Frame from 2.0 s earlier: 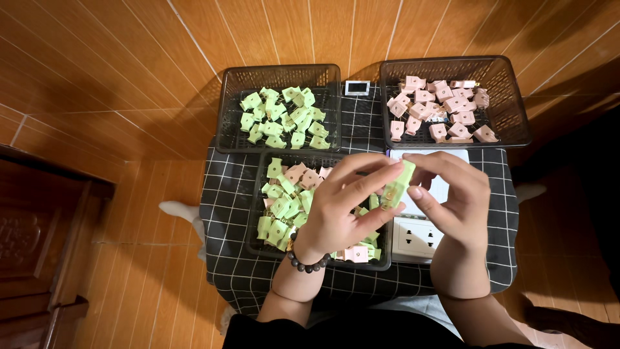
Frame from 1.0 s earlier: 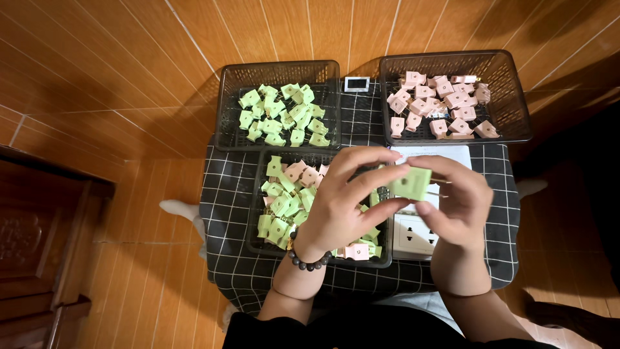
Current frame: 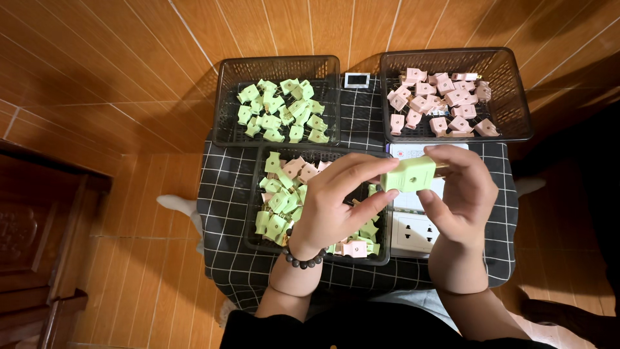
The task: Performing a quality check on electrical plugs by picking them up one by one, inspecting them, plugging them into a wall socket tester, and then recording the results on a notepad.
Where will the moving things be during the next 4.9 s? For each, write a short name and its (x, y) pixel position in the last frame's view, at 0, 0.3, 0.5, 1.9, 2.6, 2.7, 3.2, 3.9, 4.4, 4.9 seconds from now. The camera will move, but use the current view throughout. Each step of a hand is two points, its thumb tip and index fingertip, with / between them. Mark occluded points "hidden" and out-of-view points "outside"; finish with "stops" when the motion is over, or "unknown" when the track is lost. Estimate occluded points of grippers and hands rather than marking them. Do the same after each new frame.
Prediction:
light green plug: (409, 175) (409, 189) (402, 195) hidden hidden hidden hidden (438, 236) (398, 186) (356, 135)
left hand: (390, 189)/(393, 159) (404, 208)/(408, 171) (398, 225)/(398, 189) (410, 219)/(405, 222) (432, 240)/(435, 228) (443, 251)/(441, 222) (458, 231)/(456, 226) (433, 226)/(428, 219) (322, 146)/(319, 150) (419, 340)/(416, 342)
right hand: (420, 189)/(428, 152) (425, 203)/(424, 169) (420, 213)/(421, 177) (406, 250)/(426, 211) (407, 248)/(428, 212) (408, 247)/(429, 212) (410, 238)/(432, 211) (407, 251)/(431, 215) (449, 232)/(447, 207) (451, 205)/(452, 200)

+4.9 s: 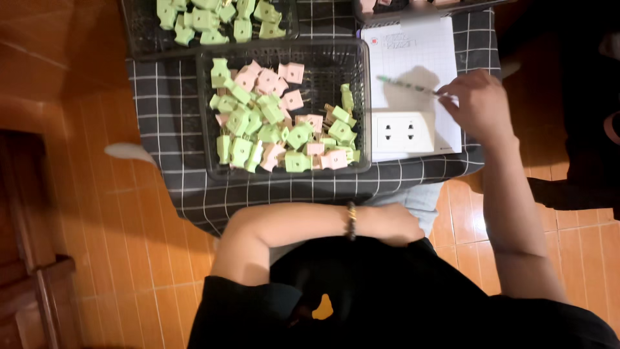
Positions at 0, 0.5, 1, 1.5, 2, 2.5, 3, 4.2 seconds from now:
light green plug: (322, 25) outside stops
pen with green end: (415, 87) (491, 57) (458, 53) (451, 55) (460, 52) (420, 89) (416, 99) hidden
left hand: (406, 237)/(402, 239) (402, 223)/(395, 226) (401, 220)/(393, 222) (400, 226)/(392, 230) (395, 227)/(388, 232) (399, 222)/(393, 224) (323, 141)/(330, 137) (402, 103)/(413, 78)
right hand: (436, 100)/(437, 95) (446, 38)/(457, 45) (422, 33)/(426, 42) (415, 34)/(424, 45) (428, 34)/(433, 38) (404, 97)/(435, 87) (440, 118)/(455, 101) (452, 105)/(470, 63)

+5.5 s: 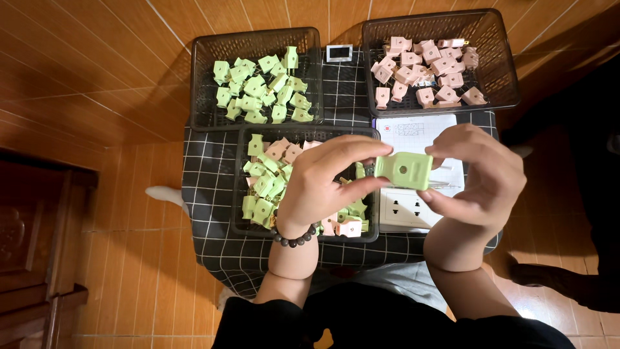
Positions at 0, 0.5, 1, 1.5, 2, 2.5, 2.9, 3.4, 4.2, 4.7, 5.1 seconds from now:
light green plug: (404, 170) (400, 166) (406, 160) (405, 157) (408, 158) (411, 163) (403, 166) (399, 167) (421, 167) (409, 174) (401, 164)
left hand: (386, 182)/(383, 150) (392, 169)/(397, 133) (390, 175)/(394, 154) (396, 174)/(396, 145) (395, 165)/(398, 134) (387, 168)/(387, 130) (375, 185)/(376, 151) (379, 163)/(384, 137) (397, 176)/(407, 143) (381, 192)/(379, 157) (383, 178)/(381, 151)
right hand: (414, 186)/(429, 154) (391, 188)/(410, 163) (388, 182)/(425, 154) (386, 178)/(422, 174) (392, 174)/(420, 145) (409, 185)/(430, 146) (408, 187)/(417, 151) (396, 187)/(412, 158) (406, 184)/(449, 158) (415, 194)/(426, 161) (406, 176)/(421, 141)

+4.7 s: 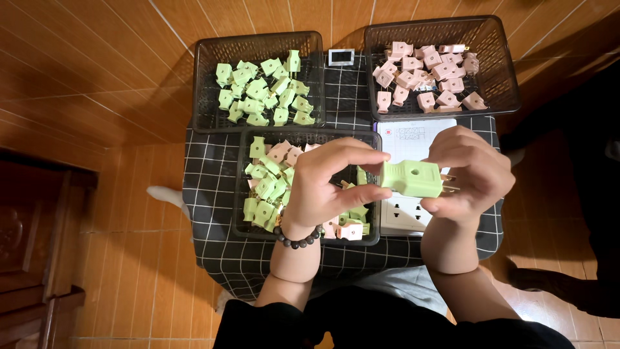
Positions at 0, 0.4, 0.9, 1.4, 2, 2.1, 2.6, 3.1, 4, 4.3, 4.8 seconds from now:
light green plug: (412, 177) (405, 168) (397, 172) (402, 165) (397, 157) (399, 154) (395, 153) (400, 153) (399, 155) (400, 158) (393, 154)
left hand: (385, 195)/(383, 160) (386, 182)/(384, 155) (386, 187)/(394, 151) (389, 174)/(392, 143) (389, 179)/(380, 144) (387, 174)/(384, 140) (379, 173)/(377, 145) (384, 168)/(382, 135) (379, 167)/(376, 142) (384, 183)/(378, 142) (369, 163)/(372, 153)
right hand: (418, 198)/(429, 165) (409, 180)/(424, 145) (400, 177)/(401, 143) (407, 174)/(417, 139) (408, 164)/(414, 136) (413, 167)/(421, 136) (406, 170)/(415, 145) (410, 162)/(424, 138) (411, 174)/(419, 148) (416, 169)/(420, 139) (421, 168)/(412, 148)

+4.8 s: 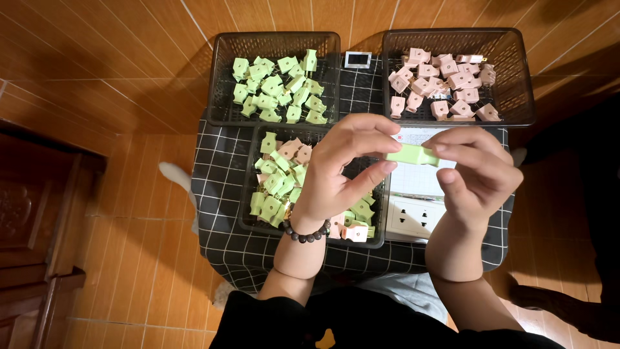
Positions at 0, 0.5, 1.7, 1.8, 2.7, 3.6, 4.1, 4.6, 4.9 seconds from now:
light green plug: (413, 155) (405, 156) (414, 162) (415, 163) (395, 184) hidden hidden hidden hidden
left hand: (389, 161)/(392, 151) (393, 166)/(389, 126) (405, 165)/(409, 137) (405, 167)/(408, 139) (395, 201)/(394, 170) (416, 212)/(409, 212) (403, 201)/(406, 198) (430, 211)/(429, 199) (436, 212)/(434, 212)
right hand: (440, 171)/(431, 151) (420, 159)/(418, 127) (404, 183)/(429, 134) (405, 183)/(420, 141) (432, 198)/(441, 173) (403, 233)/(427, 196) (408, 232)/(428, 199) (410, 231)/(431, 199) (414, 229)/(431, 198)

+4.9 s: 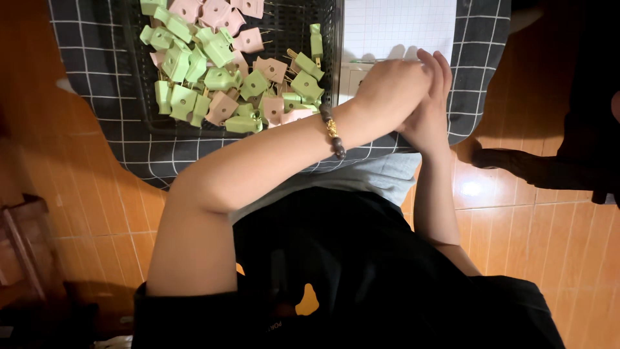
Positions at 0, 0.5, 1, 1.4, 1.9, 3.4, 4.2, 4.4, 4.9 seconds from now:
pen with green end: (391, 68) (391, 68) (391, 68) (391, 68) (391, 68) outside (418, 37) (391, 47) (401, 71)
left hand: (405, 89)/(403, 88) (379, 85)/(385, 77) (336, 40)/(329, 12) (328, 30)/(316, 23) (366, 214)/(368, 202) (358, 205)/(357, 198) (377, 205)/(370, 207) (380, 199)/(375, 200) (377, 213)/(379, 204)
right hand: (376, 115)/(400, 70) (373, 121)/(396, 71) (370, 123)/(395, 74) (372, 123)/(400, 69) (421, 76)/(416, 62) outside (433, 23)/(424, 11) (434, 56)/(411, 38) (309, 81)/(318, 66)

